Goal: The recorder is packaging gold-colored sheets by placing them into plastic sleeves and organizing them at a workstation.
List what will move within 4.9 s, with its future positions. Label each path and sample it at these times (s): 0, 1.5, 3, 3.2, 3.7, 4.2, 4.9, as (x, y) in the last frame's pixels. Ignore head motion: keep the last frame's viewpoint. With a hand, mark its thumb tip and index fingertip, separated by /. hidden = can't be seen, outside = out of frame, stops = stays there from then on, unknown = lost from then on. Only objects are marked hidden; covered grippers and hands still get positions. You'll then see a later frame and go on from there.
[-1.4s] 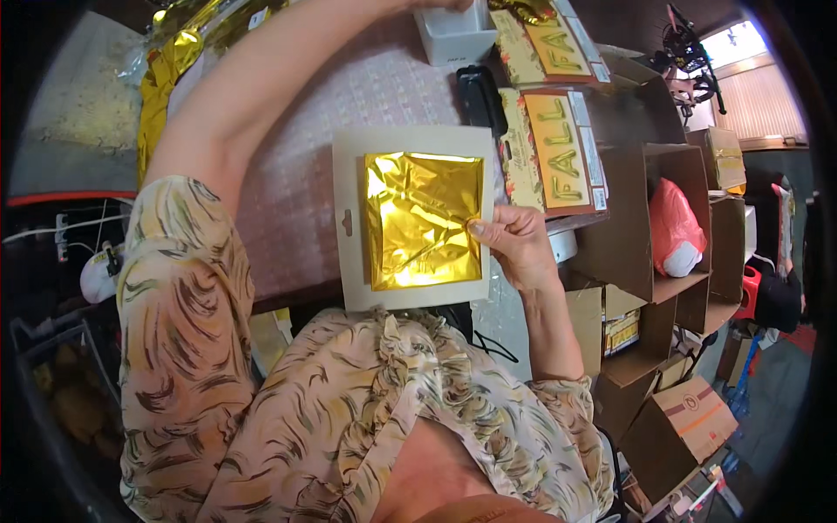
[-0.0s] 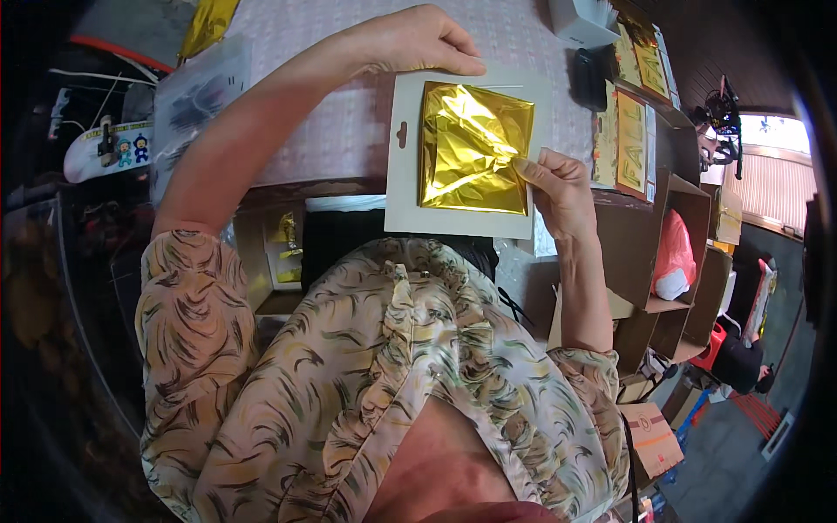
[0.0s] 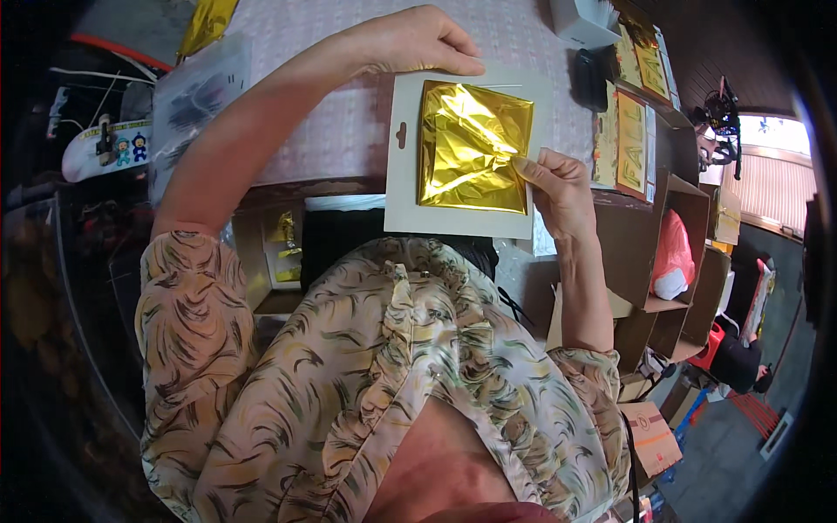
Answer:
folded gold foil sheet on backing card: (471, 150) (434, 149) (506, 92) (531, 104) (558, 110) (533, 108) (532, 111)
clear plastic sleeve with printed warning: hidden hidden (252, 84) (304, 78) (354, 77) (351, 73) (352, 59)
left hand: (481, 73)/(474, 68) (480, 93)/(471, 65) (271, 31)/(266, 32) (338, 34)/(335, 30) (374, 71)/(383, 42) (395, 69)/(375, 55) (369, 98)/(381, 67)
right hand: (521, 165)/(512, 159) (484, 156)/(477, 153) (548, 120)/(543, 119) (567, 133)/(560, 123) (590, 146)/(583, 137) (570, 140)/(563, 132) (567, 143)/(558, 134)

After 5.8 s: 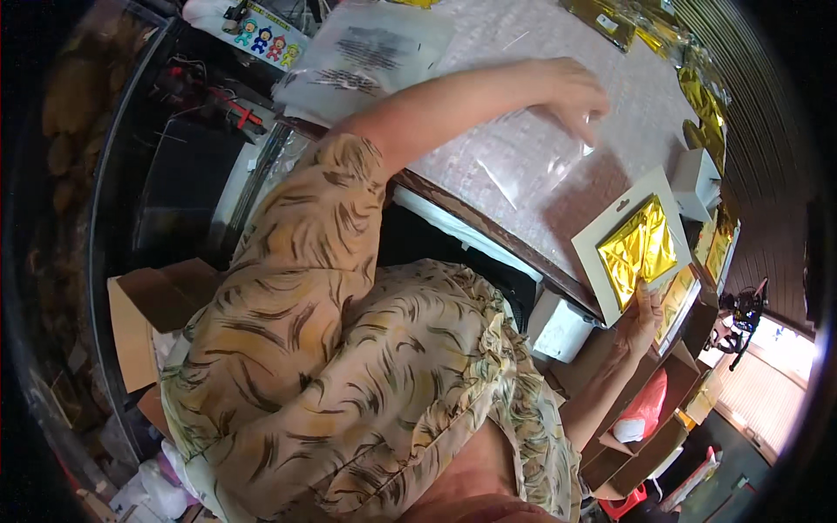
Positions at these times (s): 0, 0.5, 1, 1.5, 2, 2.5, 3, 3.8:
folded gold foil sheet on backing card: (636, 247) (622, 234) (599, 227) (582, 225) (587, 200) (571, 182) (545, 155) (581, 153)
clear plastic sleeve with printed warning: (523, 131) (498, 132) (503, 134) (496, 130) (505, 137) (501, 132) (502, 128) (571, 143)
thin clear straw: hidden hidden hidden (613, 189) (617, 164) hidden hidden hidden
left hand: (588, 140)/(597, 114) (553, 167)/(560, 138) (550, 157)/(544, 135) (547, 142)/(542, 139) (556, 153)/(549, 145) (552, 148)/(543, 141) (552, 137)/(542, 129) (579, 108)/(602, 114)
right hand: (642, 289)/(644, 274) (635, 273)/(632, 268) (621, 258)/(617, 258) (611, 252)/(605, 247) (614, 226)/(608, 225) (600, 207)/(596, 214) (574, 177)/(572, 184) (608, 193)/(602, 186)

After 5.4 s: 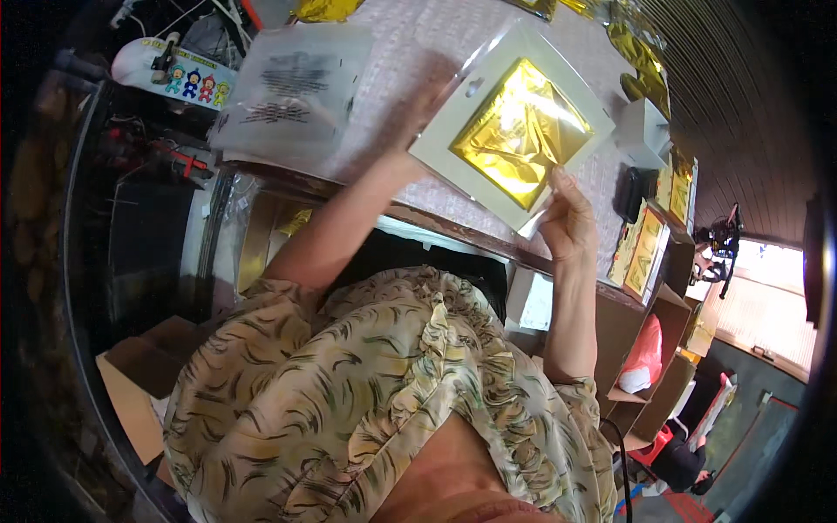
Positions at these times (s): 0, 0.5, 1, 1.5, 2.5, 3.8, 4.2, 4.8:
folded gold foil sheet on backing card: (518, 133) (527, 153) (515, 154) (507, 152) (529, 132) (493, 155) stops
clear plastic sleeve with printed warning: (510, 129) (522, 149) (511, 151) (502, 147) (534, 132) (494, 153) stops
left hand: (477, 102)/(482, 73) (471, 138)/(502, 74) (472, 86)/(507, 88) (487, 122)/(522, 124) (487, 157)/(497, 146) (483, 162)/(499, 115) (485, 155)/(498, 109) (483, 87)/(476, 82)
right hand: (557, 173)/(556, 165) (563, 192)/(563, 184) (553, 188)/(554, 186) (544, 189)/(546, 185) (590, 184)/(588, 176) (492, 167)/(530, 132) (500, 170)/(528, 130) (576, 129)/(576, 118)

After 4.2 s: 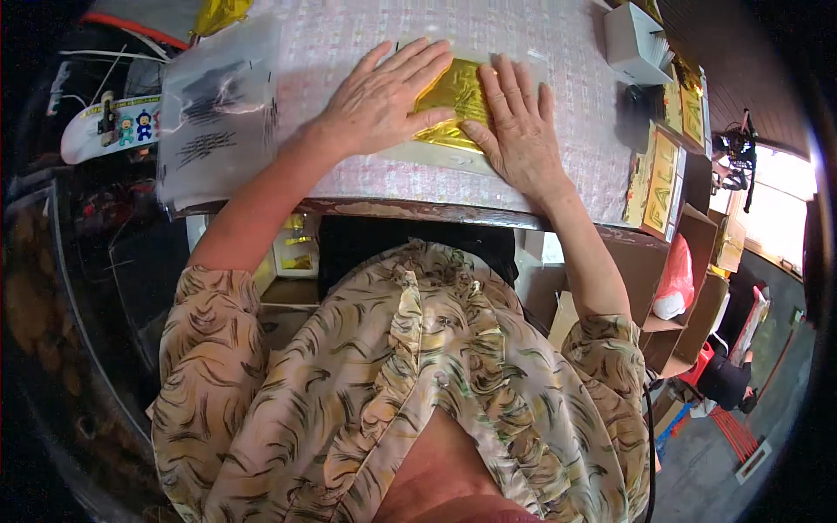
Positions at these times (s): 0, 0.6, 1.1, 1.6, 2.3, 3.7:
folded gold foil sheet on backing card: (456, 105) (464, 100) (470, 64) (459, 126) (457, 128) (460, 110)
clear plastic sleeve with printed warning: (456, 102) (465, 96) (471, 57) (462, 115) (456, 112) (460, 98)
thin clear straw: hidden (405, 97) (393, 111) (379, 128) hidden (392, 110)
left hand: (446, 109)/(446, 51) (422, 30)/(413, 26) outside (403, 11)/(419, 16) (438, 32)/(458, 40) (412, 22)/(438, 15)
right hand: (468, 122)/(490, 66) (552, 50)/(549, 37) (624, 50)/(604, 27) (574, 61)/(558, 51) (515, 53)/(515, 29) (715, 270)/(711, 260)

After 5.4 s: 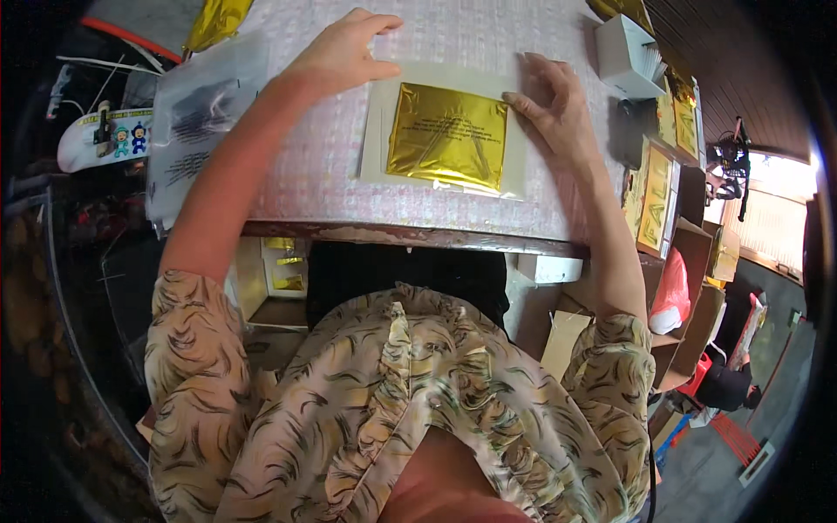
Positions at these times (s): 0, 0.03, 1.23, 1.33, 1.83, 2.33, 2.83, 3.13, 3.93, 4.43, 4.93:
folded gold foil sheet on backing card: (447, 136) (445, 133) (453, 134) (454, 133) (453, 125) (454, 128) (450, 127) (450, 130) (452, 125) (467, 115) (480, 103)
clear plastic sleeve with printed warning: (447, 128) (445, 125) (453, 129) (454, 128) (450, 123) (452, 125) (448, 125) (448, 128) (452, 124) (466, 113) (479, 100)
thin clear straw: (381, 139) (379, 136) (387, 152) (388, 150) (391, 137) (391, 135) (391, 134) hidden hidden hidden (399, 107)
left hand: (397, 63)/(400, 35) (394, 64)/(400, 35) (393, 62)/(411, 56) (394, 64)/(417, 60) (382, 72)/(410, 63) (374, 79)/(406, 61) (368, 67)/(390, 46) (444, 119)/(451, 57) (386, 124)/(365, 95) (384, 129)/(380, 118) (386, 140)/(400, 124)
right hand: (515, 92)/(521, 67) (515, 91)/(523, 63) (525, 89)/(515, 71) (525, 90)/(515, 72) (443, 97)/(461, 48) (480, 107)/(509, 66) (487, 108)/(512, 70) (486, 107)/(518, 67) (534, 84)/(532, 65) (566, 77)/(555, 67) (565, 118)/(552, 97)

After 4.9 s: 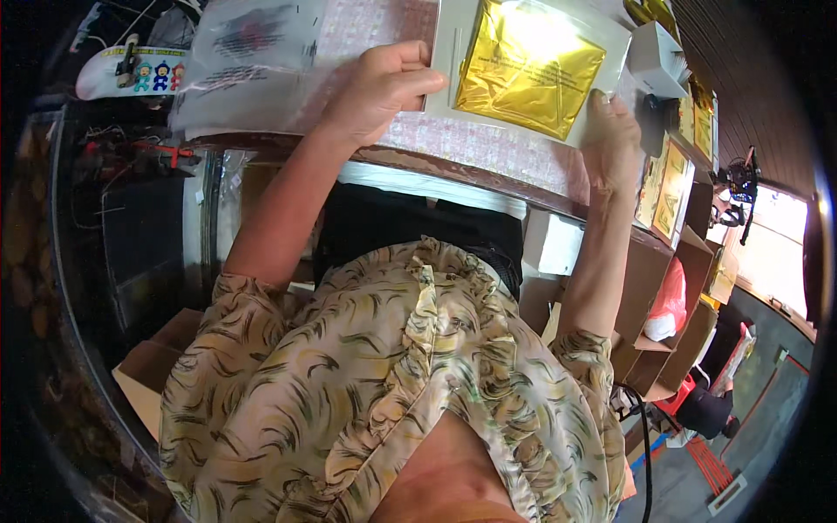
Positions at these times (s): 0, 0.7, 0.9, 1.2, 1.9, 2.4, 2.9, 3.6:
folded gold foil sheet on backing card: (527, 68) (516, 63) (505, 54) (493, 46) (501, 84) (496, 86) (473, 53) (473, 54)
clear plastic sleeve with printed warning: (527, 65) (515, 62) (504, 54) (492, 43) (499, 75) (495, 76) (473, 49) (474, 50)
left hand: (441, 78)/(455, 69) (432, 79)/(446, 66) (417, 73)/(432, 58) (415, 75)/(430, 53) (426, 111)/(439, 85) (421, 113)/(435, 90) (414, 53)/(405, 15) (456, 77)/(455, 14)
right hand: (599, 98)/(589, 79) (596, 127)/(586, 93) (568, 130)/(558, 103) (570, 116)/(559, 102) (583, 53)/(570, 48) (585, 56)/(569, 49) (531, 39)/(565, 26) (506, 63)/(533, 27)

